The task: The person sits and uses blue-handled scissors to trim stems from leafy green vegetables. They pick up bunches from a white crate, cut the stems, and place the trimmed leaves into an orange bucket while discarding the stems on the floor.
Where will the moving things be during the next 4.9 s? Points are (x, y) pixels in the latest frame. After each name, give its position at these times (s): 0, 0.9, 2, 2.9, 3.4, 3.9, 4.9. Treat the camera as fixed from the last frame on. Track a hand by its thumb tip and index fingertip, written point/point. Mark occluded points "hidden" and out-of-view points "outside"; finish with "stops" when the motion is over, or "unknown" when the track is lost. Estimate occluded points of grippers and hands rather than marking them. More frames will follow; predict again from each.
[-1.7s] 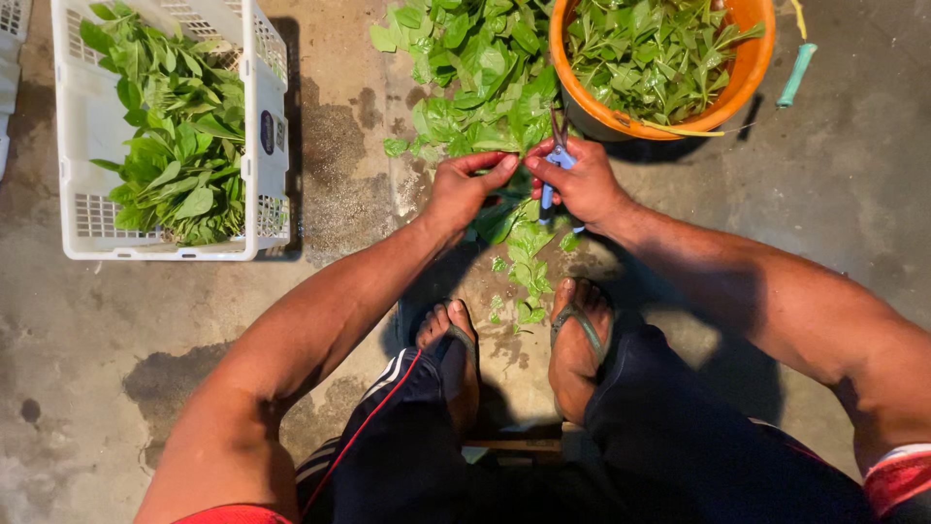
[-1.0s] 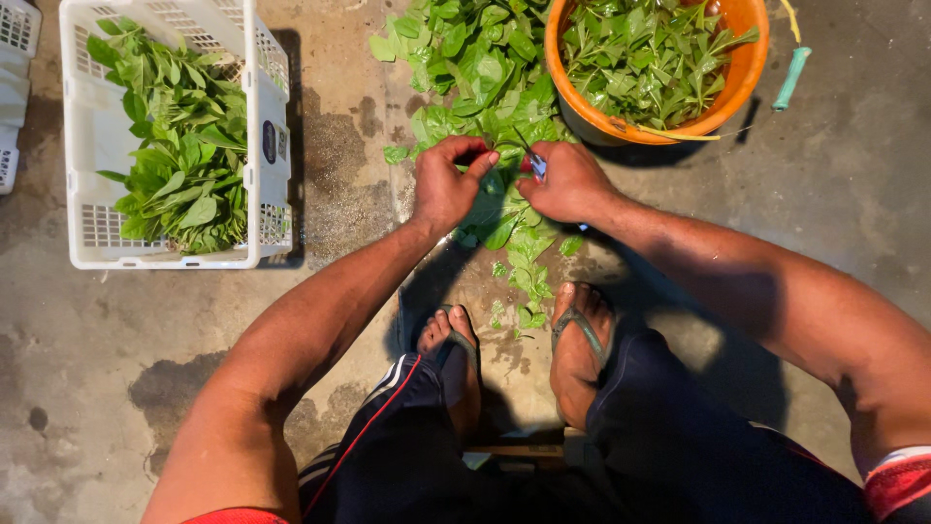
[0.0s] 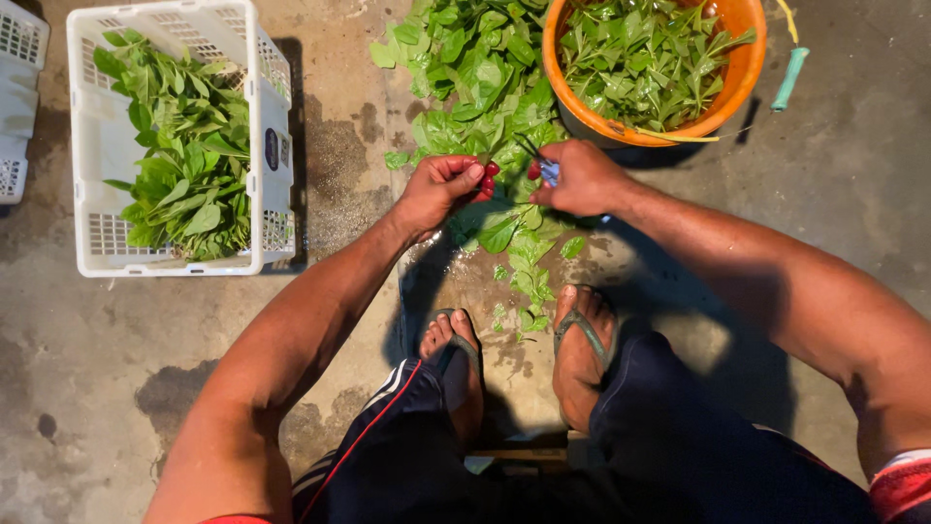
blue-handled scissors: (547, 169) (537, 171) (589, 163) (591, 197) (562, 208) (529, 166) (538, 153)
broad-leaved green sprig: hidden hidden hidden (455, 163) (444, 136) (460, 110) (494, 122)
left hand: (477, 169)/(490, 174) (481, 176)/(495, 188) (522, 225)/(538, 198) (421, 174)/(420, 176) (414, 172)/(414, 168) (443, 160)/(444, 160) (459, 166)/(460, 161)
right hand: (532, 203)/(537, 178) (534, 205)/(532, 177) (567, 174)/(568, 160) (581, 217)/(582, 206) (564, 227)/(553, 214) (528, 180)/(528, 160) (533, 177)/(541, 156)

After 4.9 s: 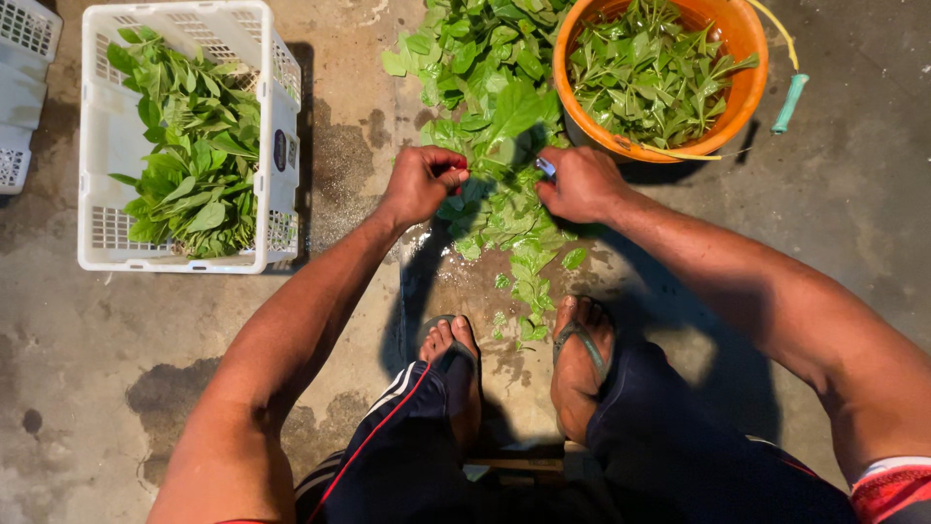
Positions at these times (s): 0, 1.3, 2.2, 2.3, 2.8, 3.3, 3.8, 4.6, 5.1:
blue-handled scissors: (544, 166) (538, 171) (543, 173) (541, 174) (564, 158) (713, 113) (565, 236) (565, 201) (565, 190)
broad-leaved green sprig: (502, 134) (500, 154) (499, 164) (499, 163) (522, 177) hidden hidden hidden hidden
small leafy green sprig: hidden hidden hidden hidden (534, 290) (534, 290) (539, 296) (537, 225) (527, 229)
left hand: (466, 175)/(466, 170) (479, 177)/(479, 177) (471, 173)/(475, 167) (473, 175)/(475, 168) (494, 191)/(498, 183) (512, 296)/(537, 276) (505, 311)/(526, 297) (510, 215)/(510, 204) (472, 180)/(477, 220)
right hand: (539, 189)/(547, 169) (540, 197)/(541, 178) (543, 201)/(539, 175) (545, 197)/(544, 179) (540, 176)/(542, 171) (684, 106)/(711, 93) (555, 253)/(550, 240) (541, 218)/(542, 219) (539, 205)/(542, 205)

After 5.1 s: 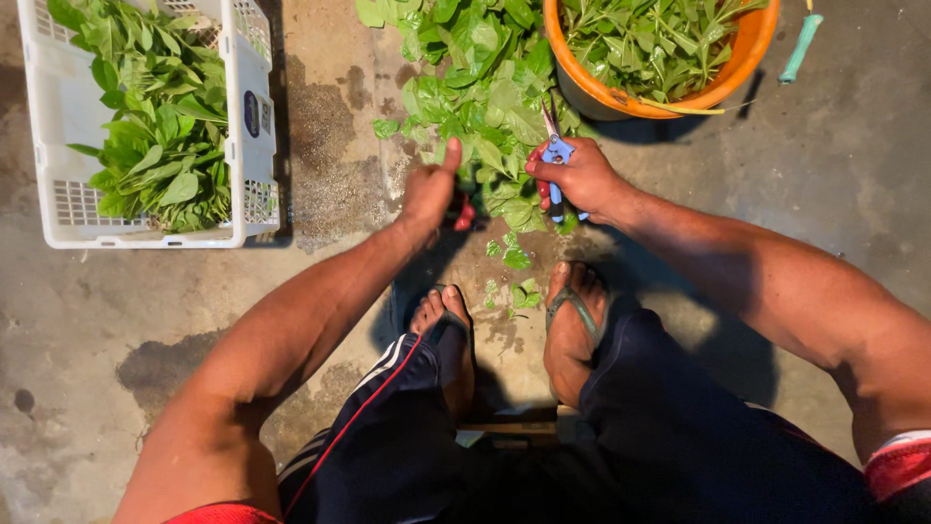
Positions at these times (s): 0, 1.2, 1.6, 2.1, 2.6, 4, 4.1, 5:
blue-handled scissors: (556, 151) (545, 172) (529, 162) (538, 145) (540, 141) (521, 157) (527, 150) (553, 124)
small leafy green sprig: (514, 195) (500, 159) (497, 148) (495, 150) (496, 152) (498, 160) (500, 160) (524, 151)
left hand: (455, 144)/(463, 187) (464, 155)/(460, 146) (463, 151)/(457, 144) (462, 161)/(459, 154) (463, 170)/(462, 161) (469, 171)/(473, 166) (468, 172)/(472, 166) (479, 177)/(483, 174)
right hand: (528, 168)/(531, 168) (535, 196)/(540, 155) (520, 192)/(526, 166) (544, 172)/(549, 157) (550, 158)/(551, 153) (518, 190)/(531, 179) (526, 184)/(538, 175) (530, 148)/(524, 139)

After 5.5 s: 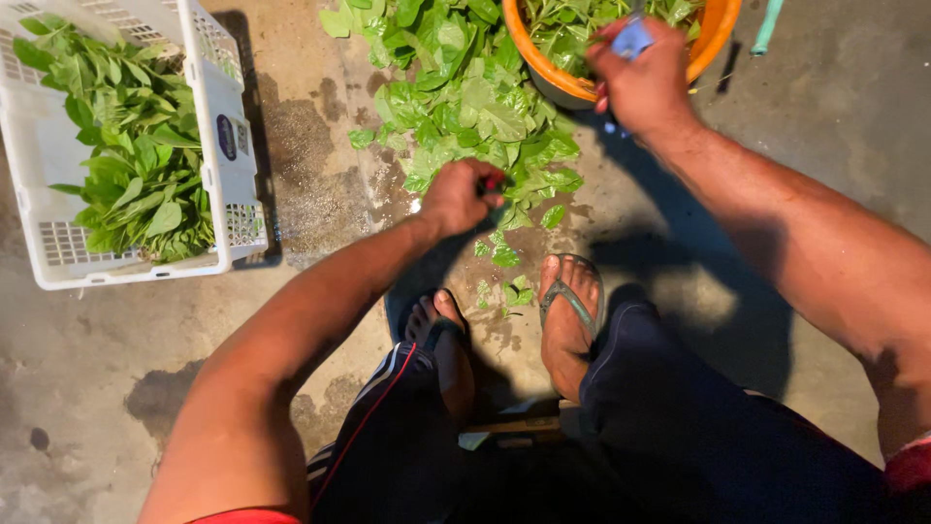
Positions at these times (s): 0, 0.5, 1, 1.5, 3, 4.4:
blue-handled scissors: (631, 38) (575, 131) (566, 153) (543, 176) (550, 151) (537, 136)
green sprig with oval leaves: hidden (527, 203) (509, 158) (489, 160) (489, 168) (484, 148)
left hand: (499, 202)/(504, 181) (514, 212)/(520, 203) (498, 147)/(503, 140) (493, 155)/(491, 140) (489, 161)/(492, 136) (488, 173)/(490, 171)
right hand: (589, 47)/(597, 37) (546, 147)/(544, 127) (548, 177)/(541, 163) (527, 205)/(530, 200) (521, 189)/(517, 131) (513, 165)/(518, 155)

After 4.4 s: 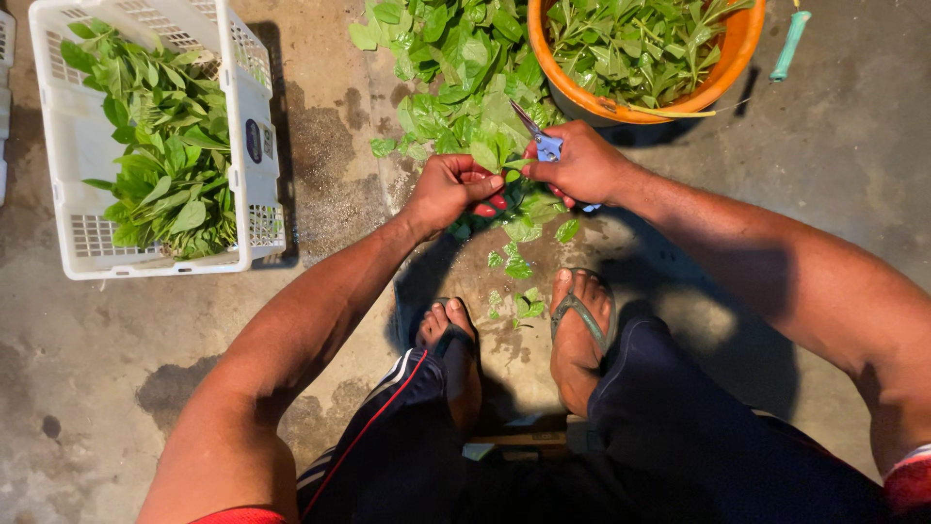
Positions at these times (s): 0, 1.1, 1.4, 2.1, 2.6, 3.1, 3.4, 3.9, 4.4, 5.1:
blue-handled scissors: (547, 147) (519, 190) (515, 187) (512, 186) (511, 183) (523, 181) (531, 172) (527, 163) (532, 171) (540, 163)
green sprig with oval leaves: (495, 157) (463, 119) (460, 117) (458, 113) (457, 112) (461, 105) (467, 110) (481, 126) (486, 130) (489, 135)
left hand: (498, 182)/(500, 180) (476, 127)/(482, 126) (474, 126)/(479, 125) (475, 121)/(479, 122) (475, 124)/(480, 122) (477, 127)/(479, 125) (474, 138)/(469, 138) (480, 151)/(474, 148) (471, 149)/(470, 140) (471, 156)/(467, 148)
right hand: (523, 174)/(528, 165) (511, 167)/(504, 198) (510, 163)/(500, 192) (507, 163)/(497, 193) (508, 156)/(496, 190) (513, 157)/(508, 188) (515, 185)/(526, 183) (510, 169)/(531, 167) (522, 192)/(534, 188) (536, 193)/(547, 176)

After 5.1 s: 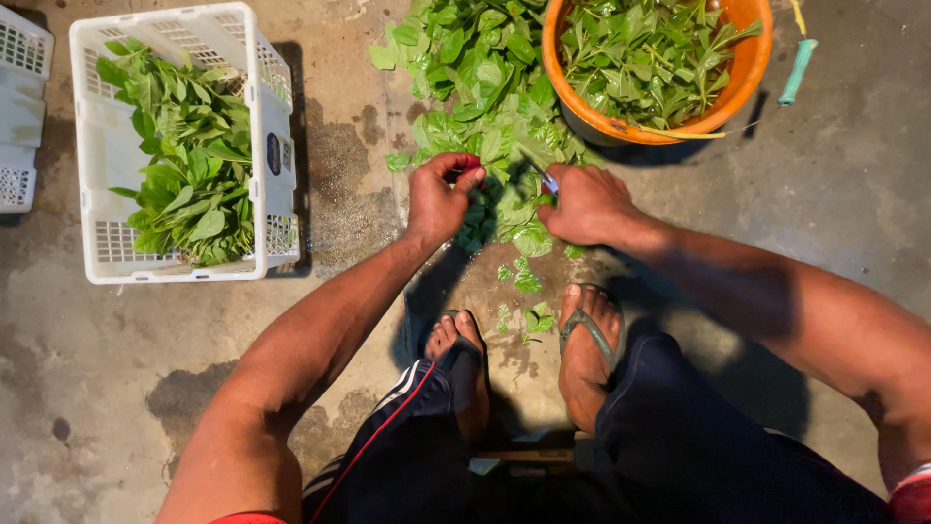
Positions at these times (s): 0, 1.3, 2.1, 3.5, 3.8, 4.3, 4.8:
blue-handled scissors: (548, 180) (687, 93) (577, 197) (555, 168) (552, 169) (535, 201) (537, 202)
short leafy green sprig: (537, 317) (537, 317) (536, 221) (533, 208) (534, 204) (500, 183) (497, 183)
left hand: (482, 172)/(478, 164) (507, 321)/(522, 315) (512, 230)/(525, 213) (524, 222)/(532, 189) (528, 211)/(527, 190) (498, 169)/(491, 158) (497, 171)/(490, 159)
right hand: (544, 209)/(555, 193) (654, 98)/(675, 70) (557, 229)/(546, 197) (536, 191)/(533, 190) (532, 181)/(531, 190) (524, 196)/(523, 216) (525, 199)/(523, 220)

